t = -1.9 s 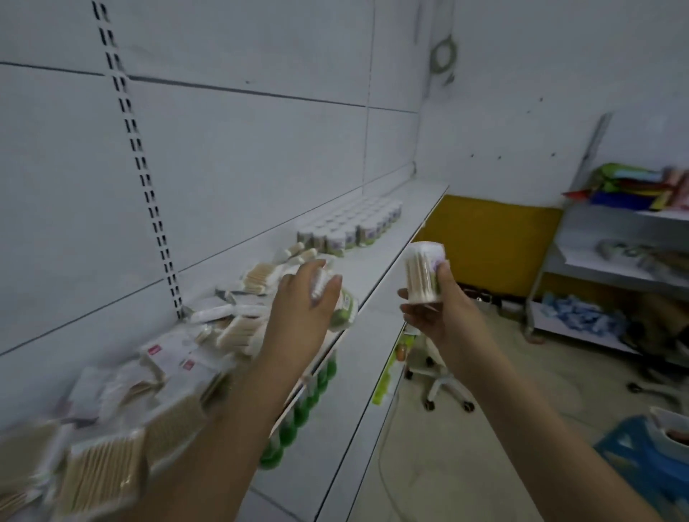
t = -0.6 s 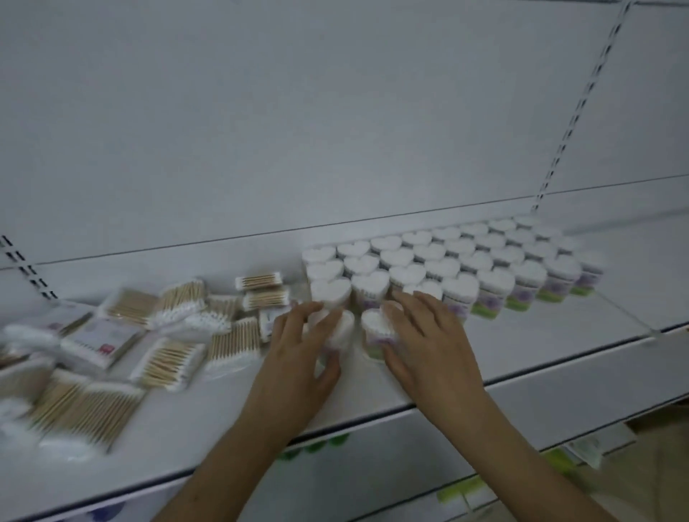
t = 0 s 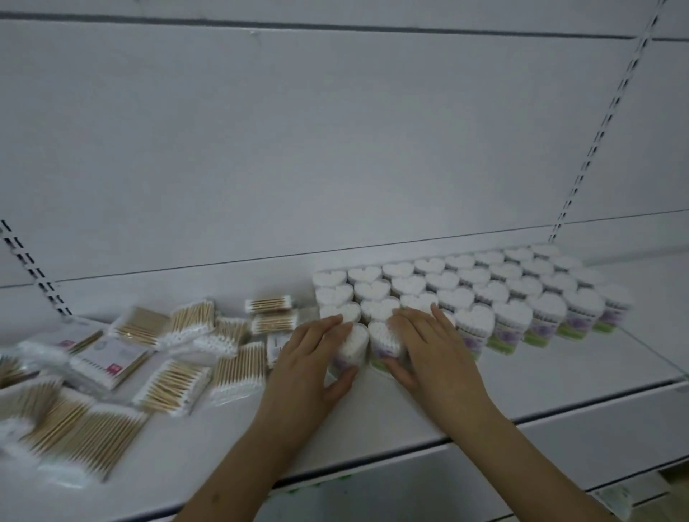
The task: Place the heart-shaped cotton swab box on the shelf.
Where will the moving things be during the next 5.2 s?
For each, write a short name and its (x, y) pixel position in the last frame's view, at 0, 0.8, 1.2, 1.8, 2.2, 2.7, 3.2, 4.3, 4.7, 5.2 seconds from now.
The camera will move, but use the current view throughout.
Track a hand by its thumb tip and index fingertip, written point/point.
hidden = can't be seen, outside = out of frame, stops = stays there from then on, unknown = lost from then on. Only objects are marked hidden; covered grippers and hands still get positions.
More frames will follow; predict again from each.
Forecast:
left hand: (354, 365)/(350, 324) outside unknown
right hand: (386, 354)/(395, 322) outside unknown

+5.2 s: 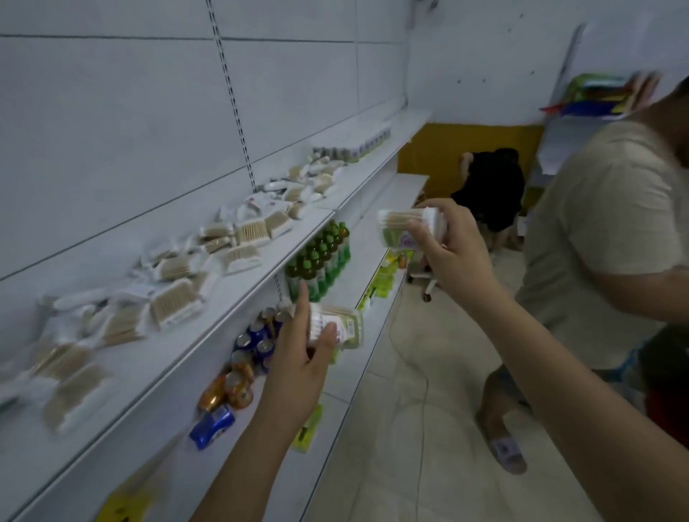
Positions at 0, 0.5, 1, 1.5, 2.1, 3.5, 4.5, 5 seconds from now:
heart-shaped cotton swab box: (335, 326) (360, 175) (400, 141) (414, 127) (396, 124) hidden hidden hidden
heart-shaped cotton swab box: (409, 228) (398, 133) (427, 118) (431, 113) (396, 129) hidden hidden hidden
left hand: (329, 323)/(300, 280) (367, 182)/(353, 162) (399, 142)/(388, 134) (415, 135)/(406, 123) (399, 133)/(389, 126) (421, 147)/(411, 140) (309, 208)/(291, 204) (191, 292)/(152, 298)
right hand: (411, 221)/(417, 209) (392, 130)/(400, 115) (427, 116)/(430, 106) (432, 112)/(433, 103) (398, 128)/(394, 121) (410, 87)/(392, 80) (260, 95)/(216, 77) (14, 167)/outside

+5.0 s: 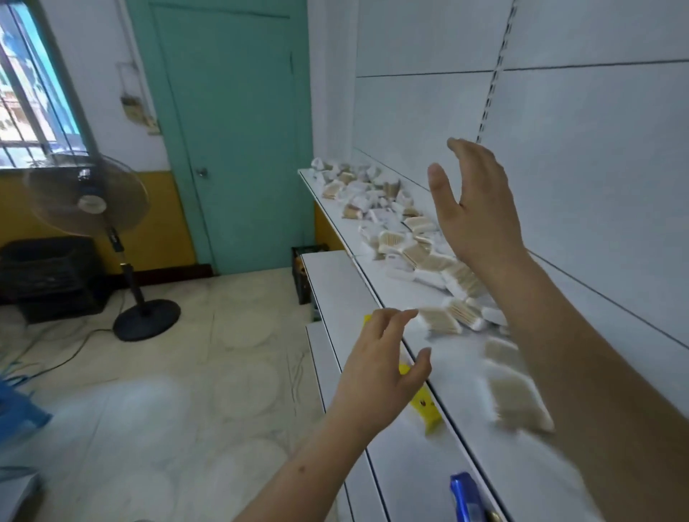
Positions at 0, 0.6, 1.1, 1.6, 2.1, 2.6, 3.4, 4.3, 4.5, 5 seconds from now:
heart-shaped cotton swab box: hidden hidden (315, 162) (315, 162) (318, 162) (309, 152) (300, 180) (304, 412) outside hidden
heart-shaped cotton swab box: hidden hidden (325, 166) (325, 166) (325, 167) (326, 154) (300, 180) (207, 457) outside hidden
left hand: (428, 346)/(418, 307) (317, 196)/(319, 182) (316, 175)/(317, 165) (305, 166)/(304, 158) (318, 168)/(320, 158) (311, 156)/(309, 150) (288, 178)/(315, 176) (268, 422)/(324, 399) outside unknown
right hand: (436, 164)/(451, 142) (339, 122)/(356, 115) (335, 124)/(349, 118) (317, 144)/(328, 135) (318, 168)/(330, 158) (320, 155)/(331, 143) (298, 176)/(300, 170) (241, 416)/(171, 478) outside unknown

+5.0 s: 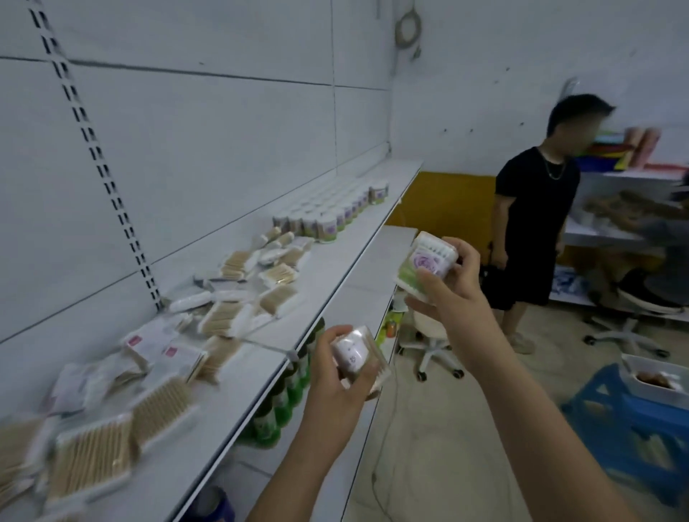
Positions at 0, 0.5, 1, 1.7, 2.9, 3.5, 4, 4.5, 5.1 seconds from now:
heart-shaped cotton swab box: (358, 355) (393, 233) (386, 200) (367, 199) (375, 193) hidden hidden hidden hidden
heart-shaped cotton swab box: (427, 265) (429, 192) (397, 182) (371, 194) hidden hidden hidden hidden hidden
left hand: (377, 360)/(357, 330) (395, 225)/(388, 219) (393, 198)/(384, 190) (374, 205)/(362, 194) (383, 196)/(365, 186) (392, 270)/(374, 268) (358, 423)/(331, 465) unknown
right hand: (421, 268)/(441, 241) (426, 189)/(431, 176) (396, 182)/(394, 170) (377, 192)/(366, 185) (377, 158)/(361, 155) (378, 176)/(340, 160) (314, 351)/(189, 356) unknown

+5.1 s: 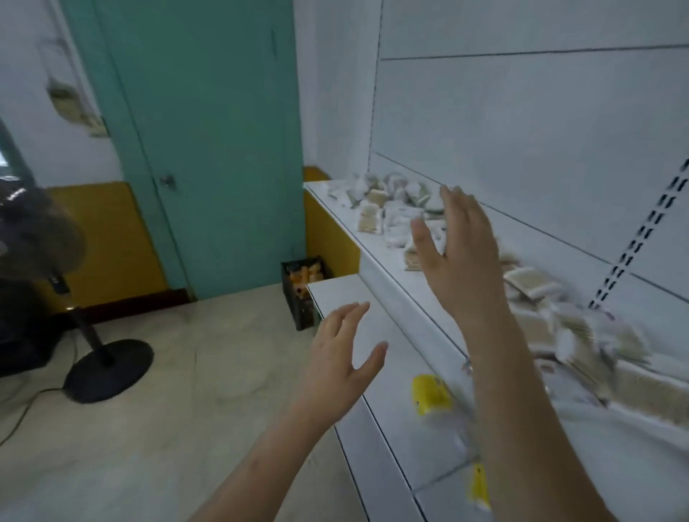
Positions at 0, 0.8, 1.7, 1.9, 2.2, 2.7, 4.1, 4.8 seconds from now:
heart-shaped cotton swab box: hidden (338, 179) (343, 187) (341, 173) (349, 166) (344, 237) hidden hidden
heart-shaped cotton swab box: hidden (351, 163) (372, 166) (370, 155) (382, 165) (379, 222) hidden hidden
left hand: (385, 339)/(369, 300) (339, 200)/(338, 189) (340, 200)/(352, 188) (339, 188)/(354, 173) (349, 188)/(362, 165) (336, 267)/(376, 234) unknown
right hand: (417, 220)/(445, 189) (366, 141)/(386, 129) (362, 169)/(384, 156) (365, 158)/(386, 147) (374, 169)/(396, 160) (372, 216)/(391, 224) unknown

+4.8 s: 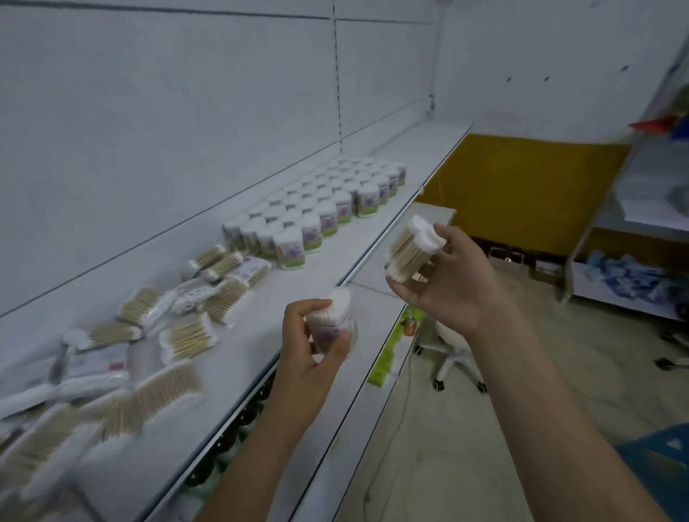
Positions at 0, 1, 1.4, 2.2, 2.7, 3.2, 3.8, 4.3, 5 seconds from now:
heart-shaped cotton swab box: (332, 322) (364, 206) (370, 200) (365, 196) (376, 189) hidden hidden hidden hidden
heart-shaped cotton swab box: (413, 250) (374, 204) (374, 203) (368, 191) (389, 180) hidden hidden hidden hidden
left hand: (352, 331)/(331, 307) (364, 227)/(347, 210) (360, 222)/(345, 210) (359, 215)/(340, 203) (369, 285)/(346, 284) outside unknown
right hand: (426, 230)/(404, 235) (366, 208)/(372, 201) (373, 208)/(363, 197) (362, 191)/(349, 190) (343, 210)/(312, 199) outside unknown

